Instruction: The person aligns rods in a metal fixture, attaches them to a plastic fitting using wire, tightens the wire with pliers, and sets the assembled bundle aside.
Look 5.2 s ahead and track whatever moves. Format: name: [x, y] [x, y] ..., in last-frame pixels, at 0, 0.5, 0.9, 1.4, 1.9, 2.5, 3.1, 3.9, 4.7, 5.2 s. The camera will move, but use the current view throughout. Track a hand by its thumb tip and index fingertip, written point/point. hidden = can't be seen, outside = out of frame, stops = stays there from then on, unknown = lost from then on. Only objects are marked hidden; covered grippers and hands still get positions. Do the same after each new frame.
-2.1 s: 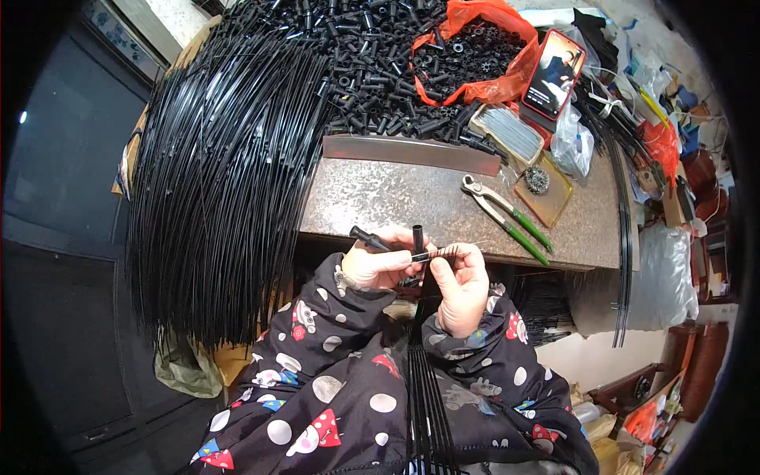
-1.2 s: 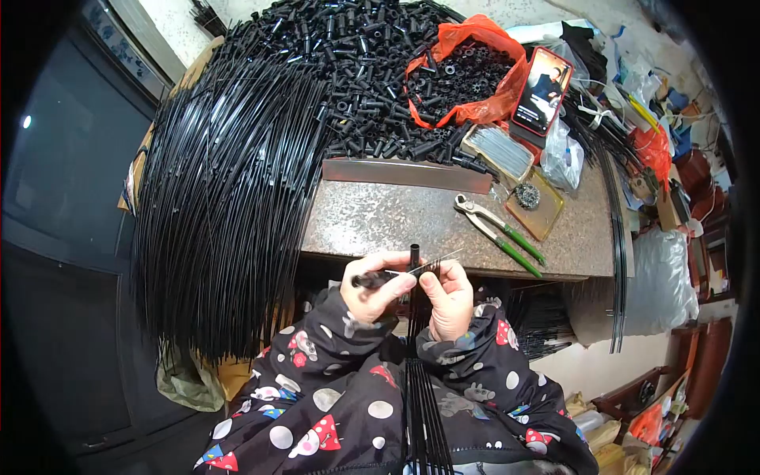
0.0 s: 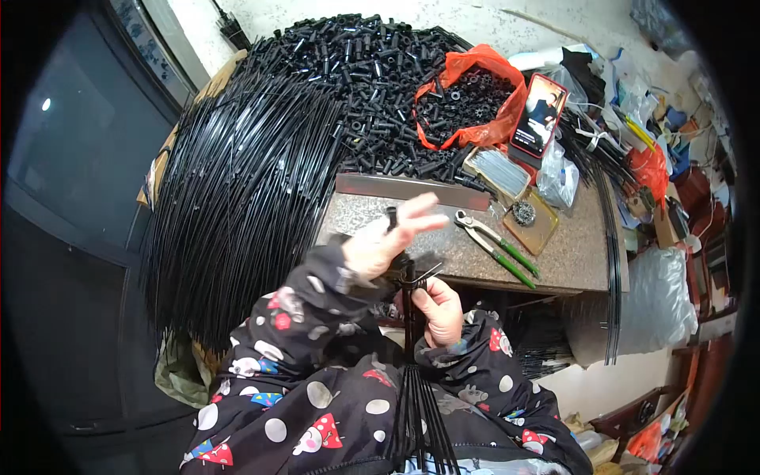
bundle of thin black rods: [412, 374] [416, 374] [418, 369] [418, 376] [409, 381] [413, 389] [399, 267] [404, 277] [396, 274] [423, 287]
long black plastic tube fitting: [394, 228] [419, 244] [419, 245] [413, 254] [430, 265] [437, 320] [436, 261] [414, 252] [416, 268] [438, 277]
green-handled pliers: [494, 246] [494, 246] [494, 246] [494, 246] [494, 246] [494, 246] [494, 246] [494, 246] [494, 246] [473, 272]
thin silver wire: [425, 273] [430, 276] [430, 272] [429, 278] hidden hidden hidden hidden [441, 289] hidden
left hand: [410, 228]/[436, 217] [421, 248]/[431, 232] [417, 258]/[426, 242] [419, 264]/[419, 252] [417, 299]/[424, 267] [406, 322]/[408, 317] [431, 292]/[434, 267] [432, 291]/[426, 275] [454, 297]/[449, 288] [467, 320]/[455, 269]
right hand: [418, 291]/[411, 291] [421, 288]/[417, 290] [422, 285]/[415, 285] [424, 292]/[411, 285] [433, 297]/[424, 287] [416, 331]/[408, 326] [423, 296]/[429, 279] [423, 286]/[436, 277] [448, 313]/[463, 296] [477, 315]/[476, 297]

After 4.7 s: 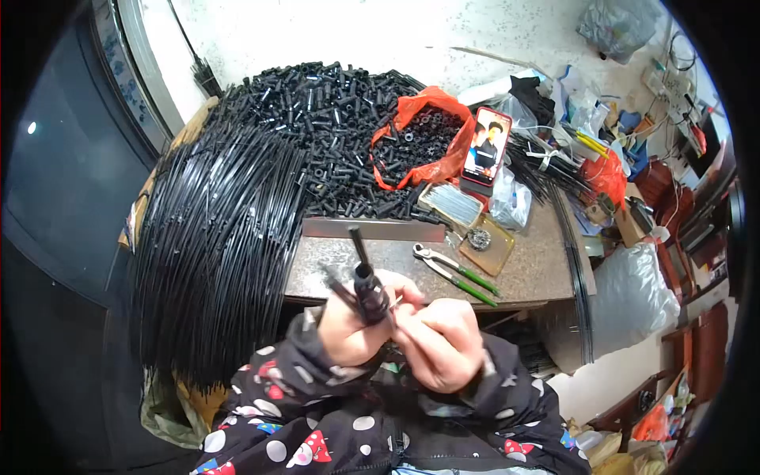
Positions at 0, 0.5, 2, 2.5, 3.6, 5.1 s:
bundle of thin black rods: [354, 299] [377, 308] [299, 285] [302, 286] [269, 270] [331, 260]
long black plastic tube fitting: [370, 293] [388, 298] [312, 266] [315, 267] [285, 264] [352, 251]
green-handled pliers: [454, 271] [434, 297] [419, 316] [402, 332] [418, 312] [400, 343]
left hand: [405, 314]/[401, 307] [417, 332]/[402, 290] [355, 357]/[353, 271] [353, 361]/[354, 273] [334, 299]/[316, 253] [375, 283]/[368, 260]
right hand: [403, 329]/[411, 312] [440, 335]/[437, 319] [451, 352]/[450, 322] [429, 362]/[420, 337] [439, 369]/[433, 341] [422, 397]/[404, 384]

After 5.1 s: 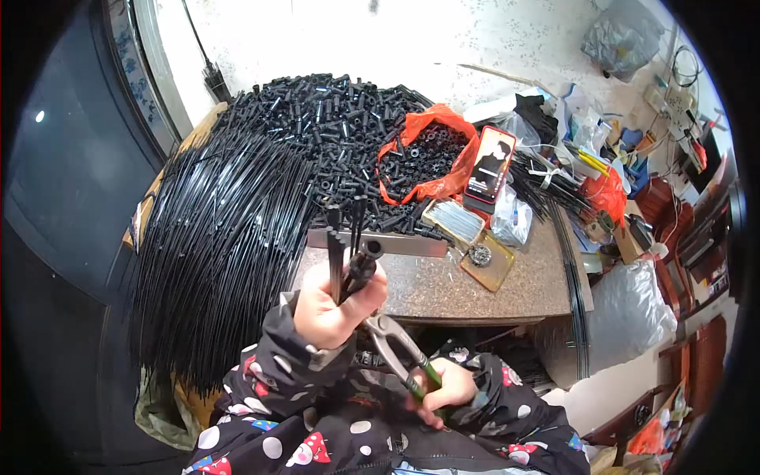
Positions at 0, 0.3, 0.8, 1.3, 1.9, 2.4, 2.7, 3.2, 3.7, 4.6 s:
bundle of thin black rods: [342, 273] [342, 272] [348, 264] [378, 274] [377, 270] [374, 280] [371, 294] [429, 300] [425, 304] [359, 286]
long black plastic tube fitting: [362, 265] [362, 262] [368, 259] [388, 272] [394, 274] [391, 285] [389, 297] [451, 284] [449, 287] [376, 272]
green-handled pliers: [401, 354] [418, 334] [413, 345] [415, 352] [466, 240] [461, 245] [475, 251] [527, 271] [533, 299] [423, 348]
left hand: [384, 296]/[377, 274] [392, 360]/[377, 267] [405, 337]/[390, 270] [427, 314]/[402, 279] [440, 308]/[421, 265] [432, 313]/[414, 279] [429, 324]/[414, 292] [472, 333]/[454, 273] [460, 341]/[440, 272] [409, 319]/[387, 296]
right hand: [422, 406]/[404, 393] [445, 366]/[439, 349] [423, 389]/[412, 362] [405, 388]/[398, 379] [488, 261]/[488, 247] [485, 262]/[480, 247] [497, 249]/[505, 239] [449, 313]/[470, 296] [435, 314]/[453, 301] [443, 383]/[410, 369]

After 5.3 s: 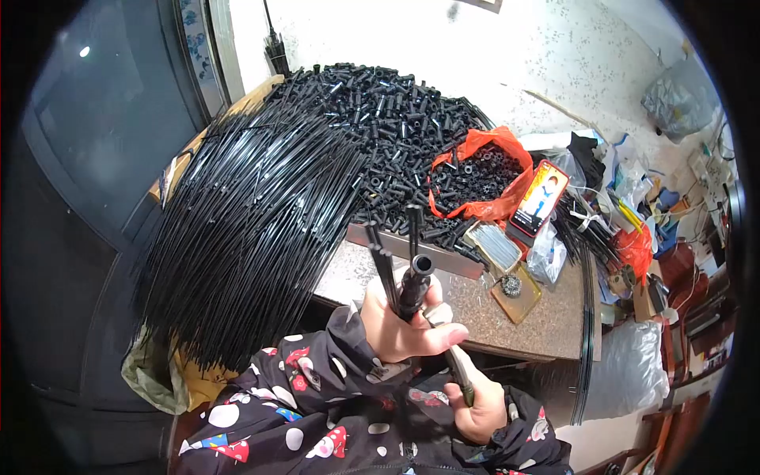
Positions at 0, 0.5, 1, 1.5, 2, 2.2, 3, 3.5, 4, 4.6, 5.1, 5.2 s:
bundle of thin black rods: [392, 285] [372, 290] [407, 345] [454, 381] [488, 350] [492, 313] [456, 347] [437, 379] [458, 359] [461, 367] [452, 396] [446, 390]
long black plastic tube fitting: [416, 281] [390, 287] hidden hidden hidden hidden hidden hidden hidden hidden hidden hidden
green-handled pliers: [456, 362] [474, 304] [487, 316] stops
short black plastic cap fitting: hidden hidden hidden hidden hidden hidden [482, 296] [457, 331] [479, 331] [489, 330] [463, 373] [453, 354]
thin silver wire: hidden hidden hidden hidden hidden hidden [481, 315] [449, 353] [468, 342] [459, 371] [451, 394] [460, 373]
left hand: [456, 331]/[438, 306] [426, 317]/[417, 290] [214, 279]/[247, 297] [414, 378]/[404, 372] [496, 357]/[475, 349] [479, 249]/[485, 233] [470, 294]/[482, 276] [442, 335]/[456, 320] [465, 330]/[477, 315] [476, 346]/[472, 320] [449, 370]/[481, 367] [436, 362]/[470, 351]
right hand: [451, 392]/[450, 350] [475, 336]/[486, 325] [524, 388]/[544, 329] [539, 393]/[528, 376] [508, 349]/[501, 342] [537, 285]/[527, 285] [492, 331]/[485, 325] [463, 358]/[475, 340] [484, 345]/[475, 318] [485, 345]/[492, 323] [449, 383]/[482, 331] [451, 374]/[501, 330]

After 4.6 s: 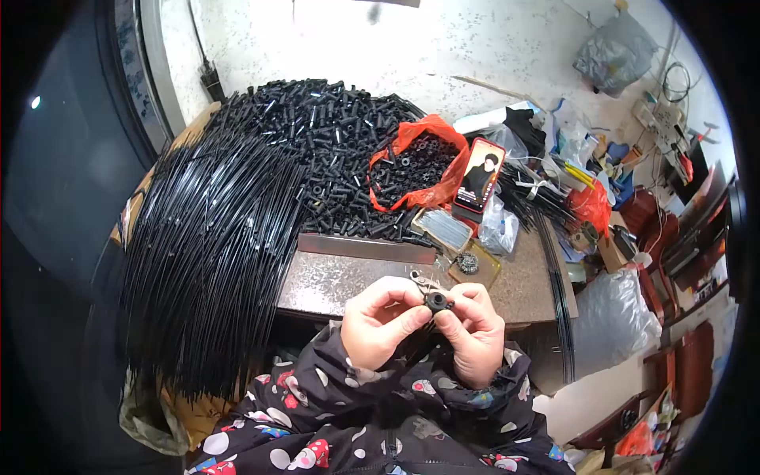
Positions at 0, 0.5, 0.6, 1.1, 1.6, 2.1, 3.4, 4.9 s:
bundle of thin black rods: [418, 342] [414, 370] [407, 366] [401, 363] hidden hidden hidden hidden
green-handled pliers: [430, 285] [430, 285] [430, 285] [430, 285] [430, 285] [431, 310] [410, 360] [432, 347]
short black plastic cap fitting: [437, 302] [420, 347] [405, 330] [396, 329] [414, 318] [394, 315] [355, 290] [388, 289]
thin silver wire: [415, 345] [413, 369] [416, 347] [408, 347] [431, 329] hidden hidden hidden
left hand: [428, 319]/[418, 295] [400, 344]/[439, 339] [388, 340]/[424, 326] [374, 328]/[419, 327] [417, 331]/[418, 319] [421, 326]/[427, 314] [387, 286]/[396, 272] [430, 320]/[419, 272]
right hand: [437, 317]/[439, 295] [409, 360]/[429, 303] [408, 349]/[445, 298] [404, 346]/[437, 290] [435, 337]/[446, 323] [442, 341]/[441, 322] [424, 401]/[407, 389] [437, 381]/[416, 347]

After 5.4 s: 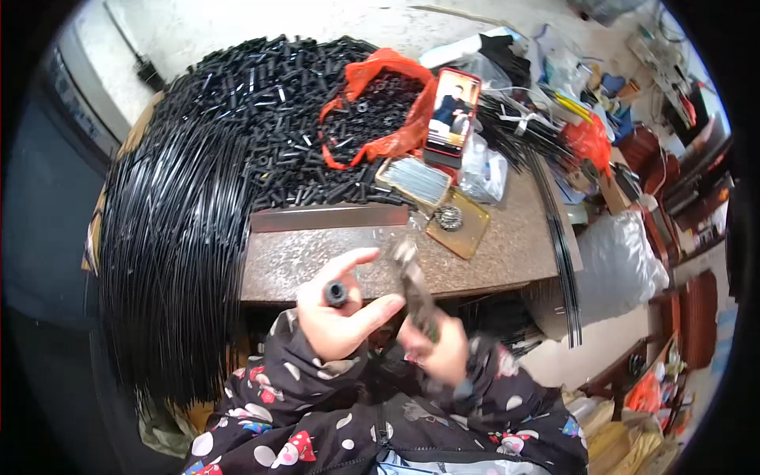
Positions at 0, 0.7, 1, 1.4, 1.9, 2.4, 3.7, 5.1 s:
green-handled pliers: [416, 294] [460, 199] [520, 192] [503, 275] [507, 299] [401, 328] [370, 347] [373, 257]
short black plastic cap fitting: [336, 293] [348, 288] [369, 299] [377, 328] [364, 329] [257, 300] [257, 317] hidden
left hand: [389, 300]/[374, 255] [402, 300]/[384, 249] [417, 319]/[407, 262] [429, 354]/[399, 269] [413, 352]/[373, 267] [323, 362]/[292, 240] [319, 345]/[291, 278] [133, 334]/[165, 278]
right hand: [408, 328]/[410, 321] [466, 215]/[468, 202] [469, 221]/[481, 210] [401, 339]/[430, 306] [381, 338]/[415, 313] [407, 373]/[397, 353] [373, 375]/[351, 333] [381, 287]/[392, 251]

